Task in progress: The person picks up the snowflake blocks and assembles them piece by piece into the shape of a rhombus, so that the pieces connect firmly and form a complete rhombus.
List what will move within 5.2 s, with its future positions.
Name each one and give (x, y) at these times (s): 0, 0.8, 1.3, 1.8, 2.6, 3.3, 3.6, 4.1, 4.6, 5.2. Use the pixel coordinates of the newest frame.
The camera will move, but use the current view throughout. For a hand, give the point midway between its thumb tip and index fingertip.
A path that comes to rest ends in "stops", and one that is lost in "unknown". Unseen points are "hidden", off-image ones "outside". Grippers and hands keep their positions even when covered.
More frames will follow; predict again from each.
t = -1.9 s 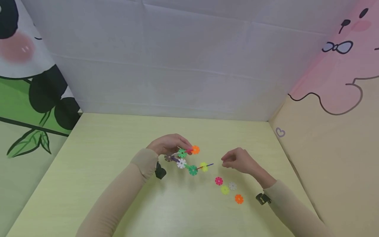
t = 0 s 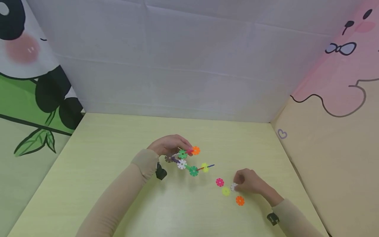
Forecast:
light gray snowflake block: (234, 187) (216, 153) (204, 151) (200, 151) stops
right hand: (229, 185) (212, 153) (200, 151) (197, 153) (196, 153) stops

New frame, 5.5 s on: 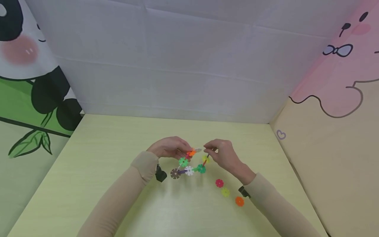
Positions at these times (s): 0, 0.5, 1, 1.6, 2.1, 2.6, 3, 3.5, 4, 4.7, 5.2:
orange snowflake block: (240, 201) (240, 201) (240, 201) (240, 201) (239, 201) (238, 200) (239, 194) (226, 166) (213, 150) (204, 148) (201, 149)
right hand: (199, 149) (214, 158) (214, 174) (223, 186) (230, 200) (231, 200) (233, 193) (222, 164) (209, 148) (200, 147) (197, 147)

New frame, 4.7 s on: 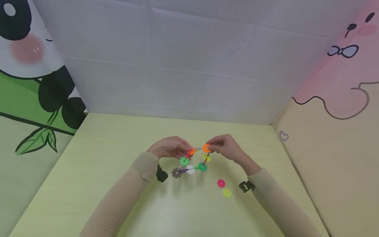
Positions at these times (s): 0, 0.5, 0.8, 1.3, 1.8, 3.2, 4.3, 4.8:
light gray snowflake block: (198, 149) (198, 150) (198, 150) (198, 149) (198, 149) (196, 151) (194, 153) (190, 152)
orange snowflake block: (207, 148) (204, 149) (204, 149) (203, 147) (203, 147) (202, 149) (200, 150) (196, 149)
right hand: (202, 147) (199, 147) (198, 146) (198, 144) (198, 144) (197, 145) (195, 144) (208, 152)

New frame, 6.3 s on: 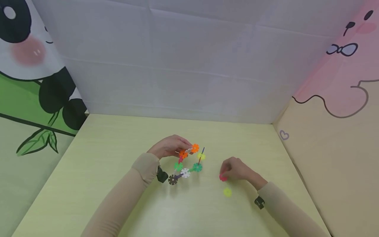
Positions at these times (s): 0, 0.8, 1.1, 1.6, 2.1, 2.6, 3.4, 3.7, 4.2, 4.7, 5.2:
pink snowflake block: (223, 177) (206, 146) (203, 147) (202, 147) (203, 147) (203, 147) (202, 146) (201, 146) (201, 146) (200, 145) (197, 144)
right hand: (216, 174) (202, 145) (199, 147) (197, 147) (196, 147) (196, 147) (196, 147) (195, 146) (195, 145) (199, 143) (216, 170)

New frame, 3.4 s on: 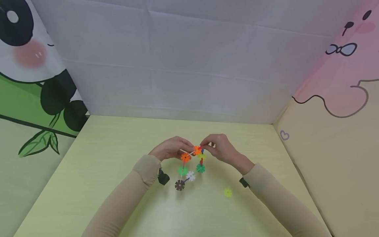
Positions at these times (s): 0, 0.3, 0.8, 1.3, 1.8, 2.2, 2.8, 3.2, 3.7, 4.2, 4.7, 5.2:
yellow snowflake block: (228, 193) (228, 193) (228, 193) (228, 193) (228, 193) (227, 192) (228, 192) (227, 183) (219, 152) (212, 145) (206, 141) (204, 142)
right hand: (196, 147) (195, 147) (194, 146) (199, 143) (216, 170) (220, 190) (222, 193) (221, 179) (214, 150) (207, 143) (199, 138) (196, 139)

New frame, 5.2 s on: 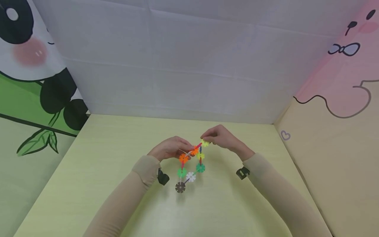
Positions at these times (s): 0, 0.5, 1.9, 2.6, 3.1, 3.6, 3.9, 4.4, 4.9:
multicolored snowflake block assembly: (190, 167) (189, 167) (187, 163) stops

